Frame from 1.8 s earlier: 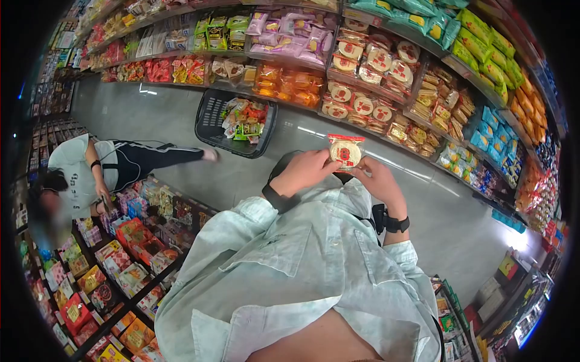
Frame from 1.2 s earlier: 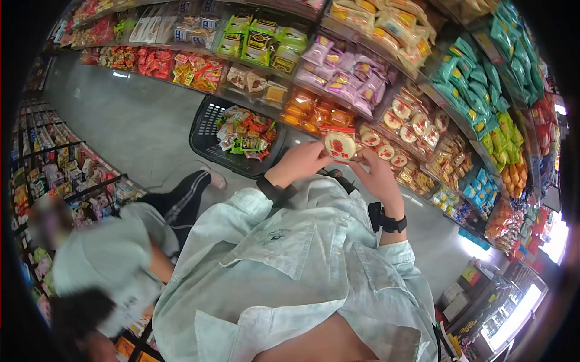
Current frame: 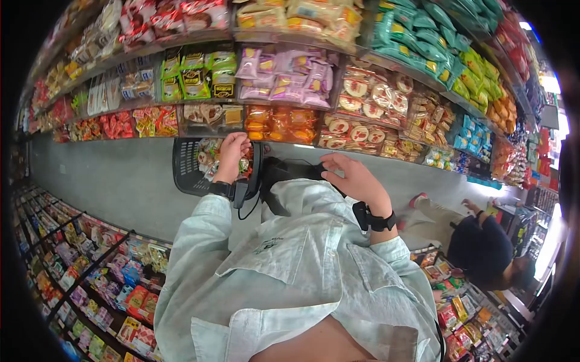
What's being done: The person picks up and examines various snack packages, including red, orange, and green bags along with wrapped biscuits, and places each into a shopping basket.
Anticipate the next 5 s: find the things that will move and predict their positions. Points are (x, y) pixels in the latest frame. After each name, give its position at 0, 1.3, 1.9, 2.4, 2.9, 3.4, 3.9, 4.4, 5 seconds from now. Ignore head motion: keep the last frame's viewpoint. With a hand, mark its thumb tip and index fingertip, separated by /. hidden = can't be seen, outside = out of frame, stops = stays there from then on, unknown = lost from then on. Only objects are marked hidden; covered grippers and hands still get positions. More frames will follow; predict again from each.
small lilac snack packet: hidden (320, 113) (346, 197) (315, 226) (270, 202) (201, 184) (201, 184) hidden hidden
left hand: (243, 134)/(245, 134) (312, 104)/(307, 104) (333, 239)/(326, 236) (302, 276)/(294, 277) (211, 261)/(215, 256) (183, 243)/(172, 222) (208, 251)/(193, 224) (267, 249)/(246, 223) (299, 160)/(288, 128)
right hand: (324, 175)/(324, 160) (371, 180)/(371, 170) (360, 239)/(358, 239) (324, 265)/(328, 267) (241, 257)/(246, 253) (226, 266)/(231, 253) (295, 257)/(296, 251) (325, 268)/(323, 268) (335, 255)/(333, 255)

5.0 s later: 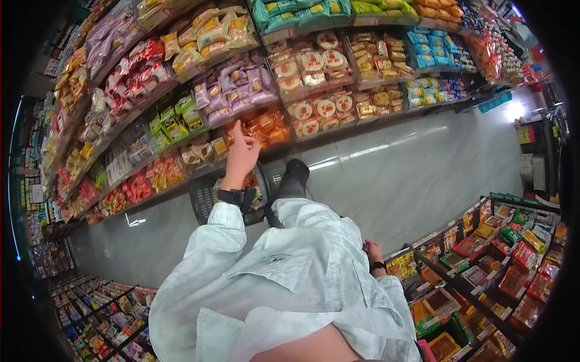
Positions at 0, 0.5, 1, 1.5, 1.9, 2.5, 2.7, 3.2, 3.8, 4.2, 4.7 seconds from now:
small lilac snack packet: hidden (231, 76) (261, 98) (332, 185) (344, 254) (277, 306) (243, 318) (213, 316) (166, 247) hidden hidden
left hand: (256, 142)/(237, 122) (232, 74)/(218, 74) (253, 109)/(243, 98) (326, 200)/(314, 168) (340, 269)/(331, 250) (274, 315)/(265, 305) (244, 325)/(237, 313) (220, 323)/(209, 310) (175, 279)/(167, 268) (167, 272)/(165, 264) (147, 274)/(150, 272)
right hand: (366, 239)/(365, 240) (372, 202)/(372, 203) (351, 122)/(353, 118) (343, 201)/(338, 176) (355, 258)/(350, 242) (289, 309)/(279, 298) (252, 324)/(244, 315) (217, 321)/(211, 313) (180, 258)/(171, 243) (165, 257)/(165, 246) (137, 258)/(138, 250)

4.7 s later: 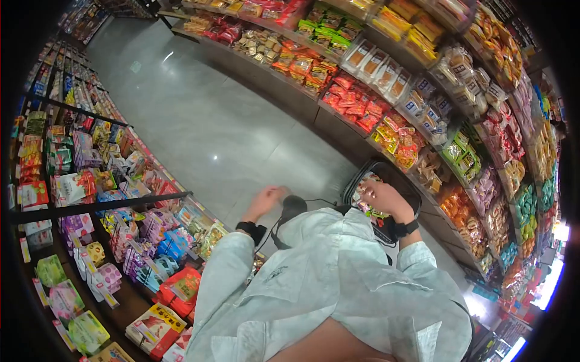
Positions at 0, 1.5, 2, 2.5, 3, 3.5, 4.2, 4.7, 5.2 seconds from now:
small red snack packet: hidden hidden (342, 82) (299, 59) (275, 87) (260, 213) (297, 261) (421, 216) hidden
left hand: (278, 192)/(277, 190) (231, 132)/(229, 135) (259, 70)/(259, 71) (293, 33)/(300, 32) (266, 87)/(279, 92) (250, 211)/(263, 203) (306, 265)/(309, 255) (413, 193)/(418, 187) (357, 219)/(357, 209)
right hand: (362, 197)/(364, 188) (345, 90)/(344, 92) (346, 82)/(349, 83) (299, 58)/(304, 58) (278, 91)/(283, 93) (259, 225)/(264, 223) (294, 271)/(292, 267) (374, 249)/(380, 245) (376, 254)/(375, 247)

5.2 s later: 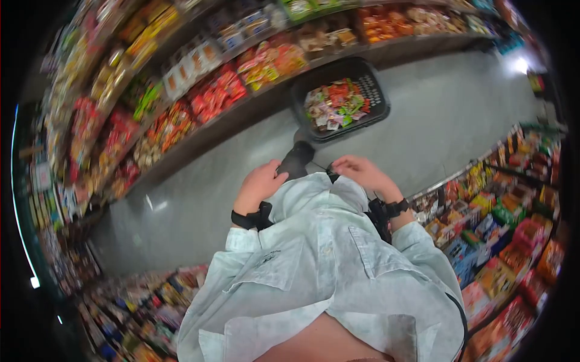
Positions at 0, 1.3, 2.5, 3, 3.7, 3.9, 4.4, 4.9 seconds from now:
small red snack packet: hidden hidden hidden (177, 118) (140, 192) (146, 206) (222, 276) (249, 289)
left hand: (286, 173)/(280, 163) (205, 230)/(208, 230) (180, 195)/(185, 195) (140, 144)/(143, 140) (137, 196)/(141, 184) (145, 214)/(152, 206) (214, 278)/(215, 274) (244, 294)/(240, 281)
right hand: (340, 171)/(334, 166) (288, 168)/(289, 168) (189, 104)/(202, 103) (170, 119)/(174, 119) (134, 195)/(135, 194) (144, 211)/(146, 206) (229, 284)/(236, 281) (251, 292)/(259, 292)

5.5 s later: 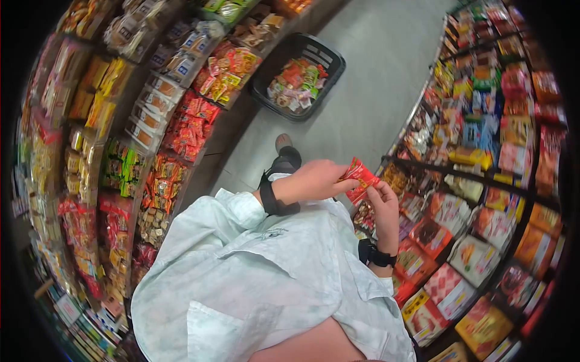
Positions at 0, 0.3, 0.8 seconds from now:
small red snack packet: (359, 180) (313, 67) (321, 59)
left hand: (355, 186)/(343, 180) (318, 104)/(316, 100) (308, 139)/(302, 138)
right hand: (370, 187)/(367, 182) (365, 101)/(361, 90) (351, 94)/(347, 97)

